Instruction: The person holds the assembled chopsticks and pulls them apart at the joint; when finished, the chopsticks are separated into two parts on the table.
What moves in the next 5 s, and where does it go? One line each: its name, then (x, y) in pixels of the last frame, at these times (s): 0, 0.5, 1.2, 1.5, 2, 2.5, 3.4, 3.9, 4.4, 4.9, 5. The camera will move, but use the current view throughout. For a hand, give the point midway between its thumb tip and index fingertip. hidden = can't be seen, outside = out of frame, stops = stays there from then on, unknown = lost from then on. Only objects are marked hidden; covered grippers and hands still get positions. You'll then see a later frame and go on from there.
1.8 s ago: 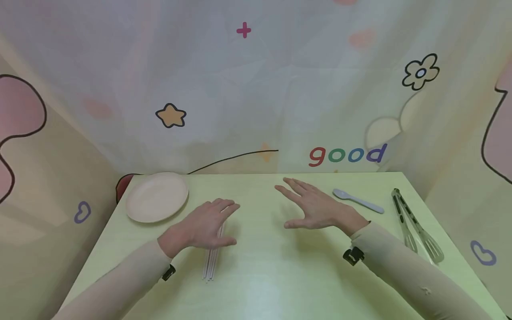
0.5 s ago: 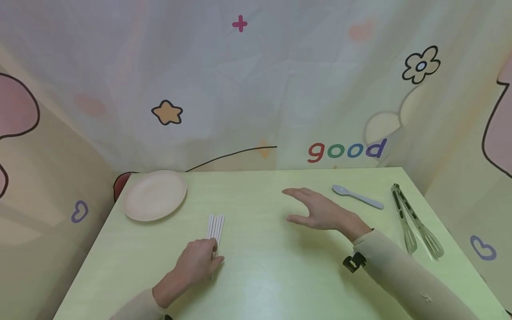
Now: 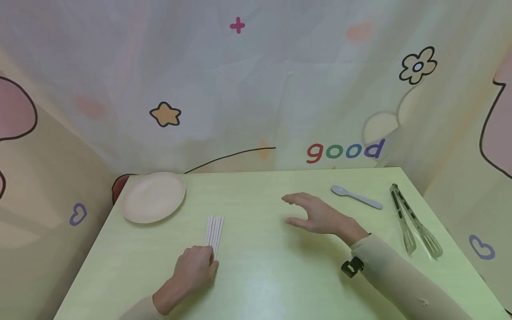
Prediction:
white chopstick tip half: hidden hidden hidden hidden (225, 251) (232, 247) (232, 242) (237, 235) (244, 223) (247, 217) (249, 216)
white chopstick handle half: (220, 232) (223, 232) (227, 233) (228, 233) (242, 229) (253, 232) (256, 231) (262, 227) (271, 219) (276, 214) (278, 213)
left hand: (220, 256) (219, 257) (216, 255) (216, 255) (222, 253) (224, 250) (228, 242) (233, 233) (240, 221) (245, 214) (245, 214)
right hand: (285, 207) (285, 206) (285, 214) (285, 218) (276, 218) (268, 218) (264, 227) (270, 224) (277, 218) (283, 214) (283, 214)

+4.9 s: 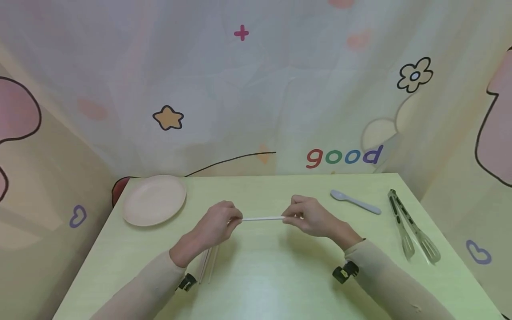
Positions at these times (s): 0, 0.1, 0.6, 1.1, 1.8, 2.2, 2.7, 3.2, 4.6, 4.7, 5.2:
white chopstick tip half: (249, 220) (251, 219) (258, 214) (260, 209) (260, 208) (259, 208) (258, 210) (224, 203) (245, 214) (247, 215) (249, 216)
white chopstick handle half: (277, 218) (279, 217) (288, 212) (289, 207) (291, 207) (288, 207) (288, 211) hidden (312, 230) (312, 231) (311, 234)
left hand: (247, 217) (247, 217) (255, 212) (257, 207) (255, 206) (253, 206) (253, 208) (220, 202) (242, 211) (244, 212) (247, 213)
right hand: (284, 217) (284, 217) (294, 212) stops

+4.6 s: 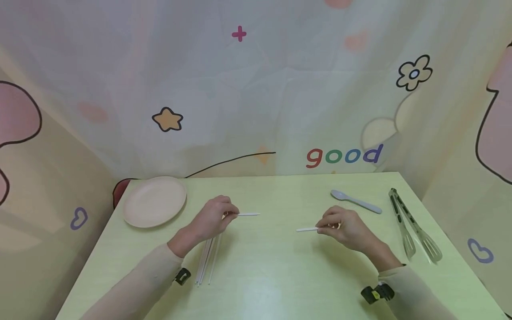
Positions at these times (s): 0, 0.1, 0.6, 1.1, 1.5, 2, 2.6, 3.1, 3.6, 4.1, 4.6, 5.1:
white chopstick tip half: (245, 214) (246, 215) (249, 217) (253, 220) (254, 226) (255, 230) (256, 233) stops
white chopstick handle half: (312, 229) (312, 230) (312, 234) (310, 238) (309, 245) (308, 248) (308, 252) stops
left hand: (242, 212) (244, 212) (247, 213) (251, 217) (253, 221) (253, 225) stops
right hand: (316, 225) (316, 227) (316, 230) (314, 235) (314, 240) (312, 243) (313, 246) stops

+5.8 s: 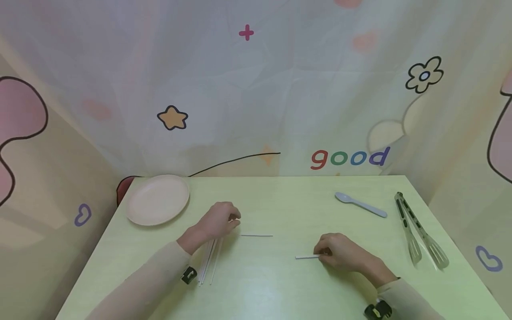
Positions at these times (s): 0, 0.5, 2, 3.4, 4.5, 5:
white chopstick tip half: (214, 268) (214, 268) hidden (217, 254) (227, 232) (236, 223)
white chopstick handle half: (221, 240) (221, 240) (221, 240) (227, 232) (247, 211) (259, 208)
left hand: (244, 217) (228, 224) (224, 256) (219, 253) (228, 231) (234, 224)

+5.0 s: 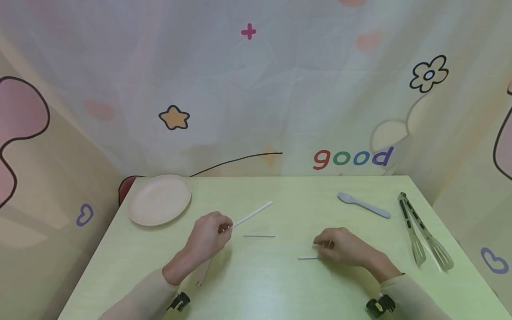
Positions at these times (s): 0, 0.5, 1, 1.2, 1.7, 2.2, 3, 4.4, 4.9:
white chopstick tip half: (238, 224) (244, 220) (250, 217) (254, 216) (261, 216) (265, 214) (264, 216) hidden (234, 214)
white chopstick handle half: (261, 209) (270, 212) (278, 213) (281, 214) (289, 215) (293, 214) (291, 215) hidden (316, 213)
left hand: (236, 224) (240, 220) (246, 215) (249, 213) (256, 213) (261, 212) (263, 213) unknown
right hand: (315, 243) (313, 230) (307, 220) (304, 216) (296, 213) (292, 214) (290, 212) unknown

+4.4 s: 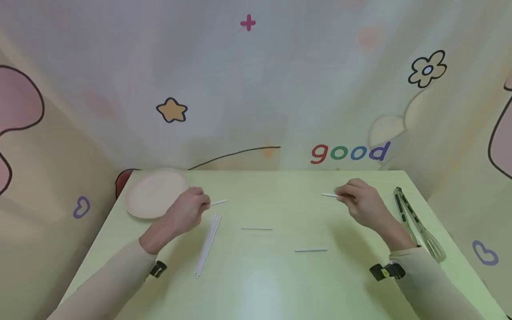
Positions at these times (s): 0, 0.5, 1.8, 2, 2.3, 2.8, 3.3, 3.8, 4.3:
white chopstick tip half: hidden (232, 208) (247, 206) (248, 207) (249, 209) (251, 211) (253, 216) (255, 220) (256, 223)
white chopstick handle half: hidden (314, 207) (310, 222) (310, 223) (310, 226) (310, 231) (309, 236) (310, 241) (309, 244)

